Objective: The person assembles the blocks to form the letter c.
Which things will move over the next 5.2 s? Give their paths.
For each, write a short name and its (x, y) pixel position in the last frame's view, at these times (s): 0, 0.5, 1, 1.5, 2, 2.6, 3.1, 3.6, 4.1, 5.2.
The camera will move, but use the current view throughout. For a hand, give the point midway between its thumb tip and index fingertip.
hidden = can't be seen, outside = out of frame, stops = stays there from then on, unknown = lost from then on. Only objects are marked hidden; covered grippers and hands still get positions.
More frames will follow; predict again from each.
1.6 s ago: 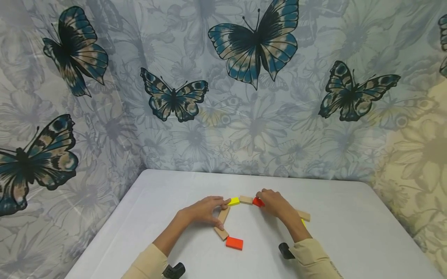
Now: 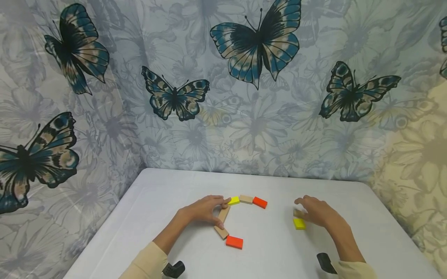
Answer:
plain wooden block: (300, 214) (301, 213) (301, 213) (297, 207) (284, 214) (260, 234) (251, 246) stops
right hand: (305, 211) (309, 215) (309, 214) (307, 212) (294, 217) (267, 236) (260, 247) (256, 249) (256, 249) (293, 228)

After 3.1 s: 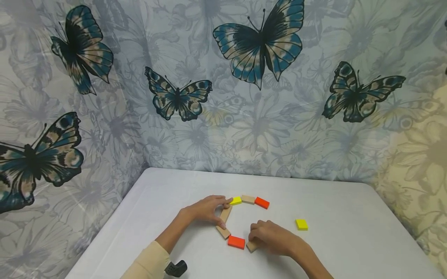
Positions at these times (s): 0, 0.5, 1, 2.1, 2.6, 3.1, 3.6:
right hand: (261, 247) (258, 249) (258, 249) (296, 228) (304, 228) (302, 230) unknown

